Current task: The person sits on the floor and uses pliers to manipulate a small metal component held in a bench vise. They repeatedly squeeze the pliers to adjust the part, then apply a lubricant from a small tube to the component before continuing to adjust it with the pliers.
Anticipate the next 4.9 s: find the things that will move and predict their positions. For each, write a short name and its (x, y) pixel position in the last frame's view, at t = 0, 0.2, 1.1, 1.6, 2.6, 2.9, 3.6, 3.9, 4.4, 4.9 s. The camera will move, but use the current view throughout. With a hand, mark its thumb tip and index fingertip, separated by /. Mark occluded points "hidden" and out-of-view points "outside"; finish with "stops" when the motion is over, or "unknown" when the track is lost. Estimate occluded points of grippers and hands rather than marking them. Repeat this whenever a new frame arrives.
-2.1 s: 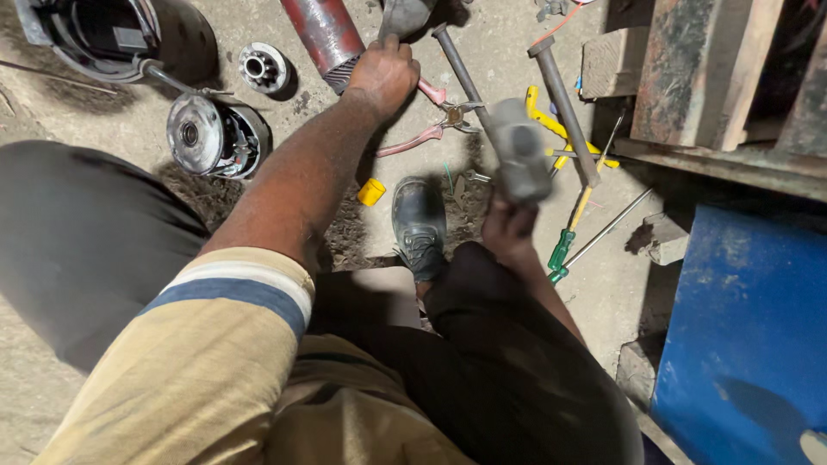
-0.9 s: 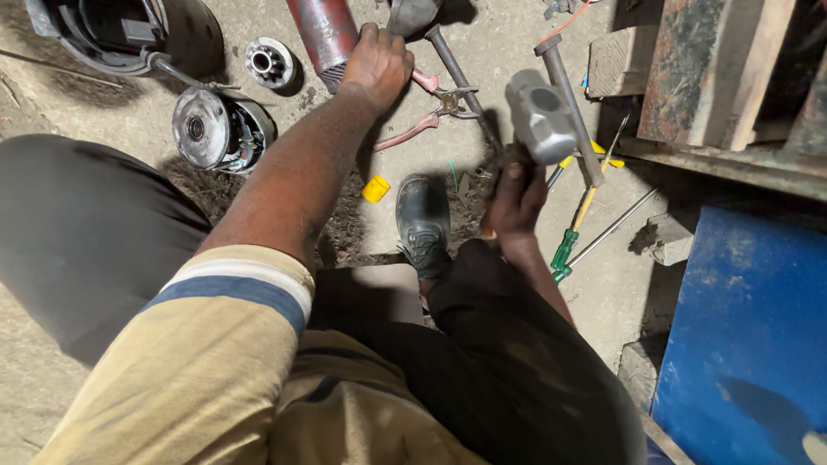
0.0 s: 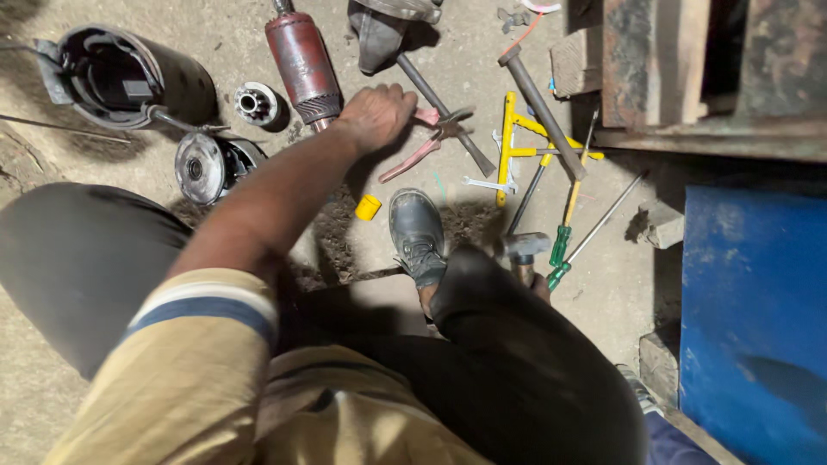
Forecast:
steel-headed hammer: (525, 252) (512, 256) (549, 406) hidden hidden hidden hidden hidden hidden hidden
pink-handled pliers: (435, 132) (434, 121) (500, 256) (481, 218) (429, 156) (415, 156) (400, 159) (398, 160) (402, 156) (392, 162)
small blue and yellow lubricant can: hidden (286, 185) (286, 185) (289, 143) (301, 104) (305, 152) (331, 172) (342, 172) hidden hidden
left hand: (400, 114)/(399, 104) (393, 128)/(380, 116) (431, 323)/(464, 304) (328, 138)/(320, 133) (322, 123)/(297, 71) (341, 158)/(319, 75) (351, 182)/(358, 116) (357, 183)/(367, 119) (317, 196)/(348, 135) (333, 196)/(373, 120)
right hand: (512, 277)/(523, 274) (530, 249)/(543, 239) (467, 349)/(465, 271) (428, 288)/(432, 222) (410, 239)/(392, 165) (401, 229)/(386, 170) (369, 245)/(359, 167) (358, 243)/(354, 164) (372, 215)/(371, 174) (375, 221)/(369, 183)

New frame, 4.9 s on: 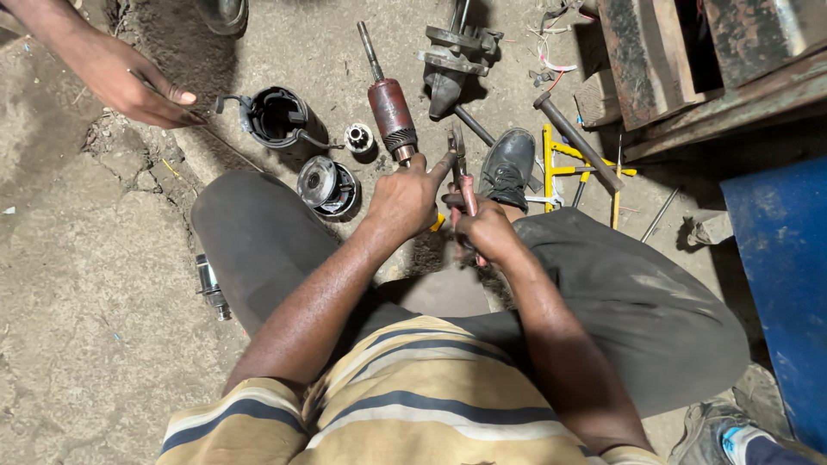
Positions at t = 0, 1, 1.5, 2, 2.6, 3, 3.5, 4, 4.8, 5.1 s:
left hand: (429, 208)/(450, 152) (438, 204)/(463, 149) (438, 172)/(429, 135) (450, 161)/(441, 132) (457, 161)/(449, 129) (440, 178)/(458, 142) (440, 174)/(442, 131) (446, 175)/(434, 142) (444, 187)/(436, 156) (446, 189)/(438, 159)
right hand: (458, 225)/(448, 204) (471, 230)/(448, 195) (476, 226)/(449, 189) (479, 229)/(453, 192) (478, 228)/(455, 190) (469, 228)/(452, 190) (470, 227)/(450, 191) (462, 224)/(448, 198) (469, 223)/(466, 205) (469, 224)/(465, 206)

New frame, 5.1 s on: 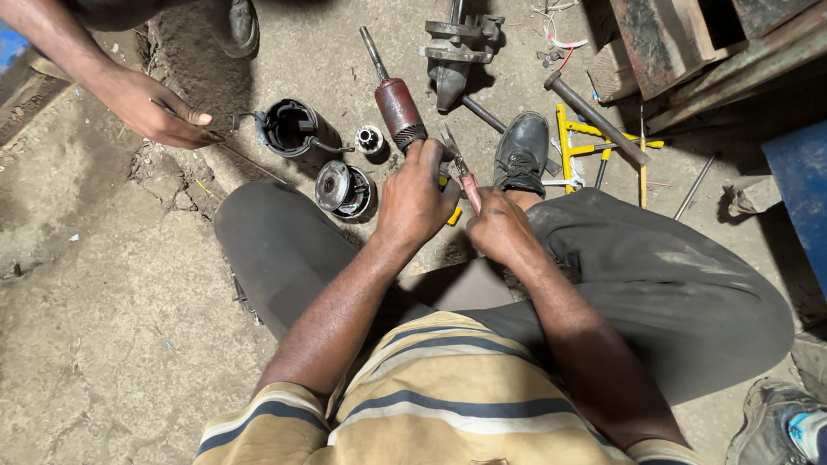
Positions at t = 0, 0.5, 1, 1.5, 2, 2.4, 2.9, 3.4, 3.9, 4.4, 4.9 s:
pink-handled pliers: (465, 176) (464, 177) (464, 178) (470, 172) (480, 179) (492, 191) (488, 192) (493, 191) (495, 178) (478, 210) (473, 210)
left hand: (452, 187)/(440, 157) (450, 189)/(442, 156) (450, 189)/(438, 158) (444, 180)/(427, 152) (443, 181)/(422, 148) (449, 191)/(439, 146) (444, 187)/(429, 142) (450, 192)/(437, 153) (454, 184)/(435, 143) (451, 189)/(434, 146) (445, 196)/(431, 159)
right hand: (480, 218)/(475, 201) (480, 219)/(476, 204) (480, 220)/(475, 203) (475, 226)/(455, 197) (473, 231)/(456, 197) (474, 219)/(489, 215) (473, 219)/(466, 192) (477, 217)/(473, 198) (482, 235)/(459, 210) (495, 244)/(497, 212) (492, 240)/(489, 213)

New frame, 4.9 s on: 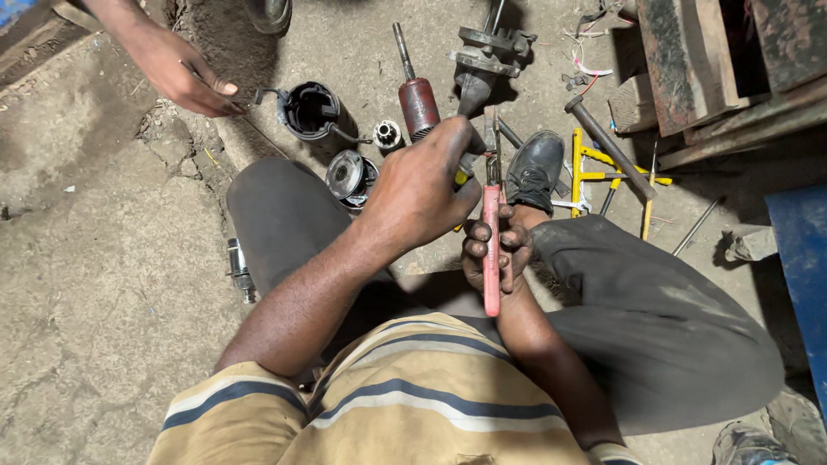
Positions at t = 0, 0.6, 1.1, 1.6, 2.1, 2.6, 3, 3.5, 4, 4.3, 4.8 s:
pink-handled pliers: (492, 207) (491, 207) (490, 206) (480, 195) (460, 190) (468, 183) (465, 183) (463, 183) (463, 180) (463, 180) (469, 178)
small blue and yellow lubricant can: (463, 172) (482, 172) (476, 175) (466, 162) (441, 171) (412, 179) (420, 180) (447, 176) (440, 175) (440, 180) (420, 159)
left hand: (471, 186)/(464, 147) (474, 183)/(469, 146) (474, 185)/(464, 148) (463, 177)/(451, 140) (442, 186)/(433, 145) (449, 189)/(437, 153) (452, 186)/(443, 151) (456, 185)/(446, 153) (447, 182)/(438, 149) (453, 185)/(445, 152) (441, 157)/(421, 130)
right hand: (506, 239)/(508, 212) (506, 238)/(506, 210) (505, 237)/(505, 210) (498, 232)/(479, 199) (467, 235)/(442, 213) (461, 230)/(451, 209) (461, 236)/(444, 208) (456, 239)/(439, 205) (458, 238)/(441, 207) (458, 237)/(443, 205) (464, 236)/(447, 202)

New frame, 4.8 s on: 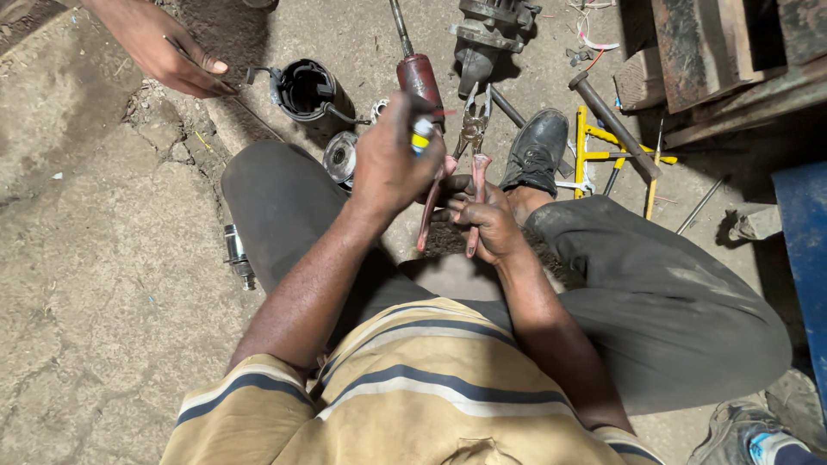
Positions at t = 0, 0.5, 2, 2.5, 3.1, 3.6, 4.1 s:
pink-handled pliers: (467, 158) (467, 139) (464, 99) (468, 86) (454, 81) (458, 90) (465, 87)
small blue and yellow lubricant can: (421, 134) (414, 203) (360, 219) stops
left hand: (438, 136)/(417, 107) (420, 182)/(407, 179) (450, 119)/(448, 140) (446, 111)/(443, 124) (435, 104)/(437, 111) (443, 109)/(444, 117) (445, 114)/(449, 140)
right hand: (462, 218)/(443, 183) (468, 201)/(448, 168) (489, 121)/(480, 110) (494, 121)/(496, 104) (477, 136)/(481, 118) (478, 155)/(490, 129) (475, 155)/(481, 89)

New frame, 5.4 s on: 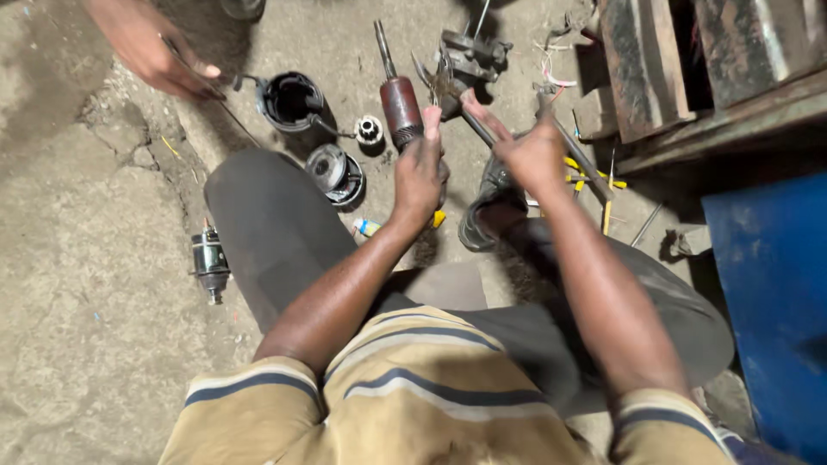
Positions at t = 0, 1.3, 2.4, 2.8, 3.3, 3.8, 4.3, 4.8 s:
pink-handled pliers: (448, 106) (445, 104) (470, 97) (470, 121) (477, 119) (477, 117) (472, 114) (468, 114)
left hand: (433, 134)/(443, 162) (441, 126)/(451, 138) (449, 143)/(454, 134) (456, 144)/(457, 147) (458, 140)/(462, 165) (459, 147)/(463, 171) (459, 150)/(461, 174) (453, 150)/(458, 174)
right hand: (477, 166)/(489, 115) (507, 141)/(515, 141) (495, 160)/(510, 114) (492, 180)/(500, 133) (500, 198)/(508, 139) (499, 162)/(522, 139) (507, 167)/(524, 145) (504, 176)/(506, 128)

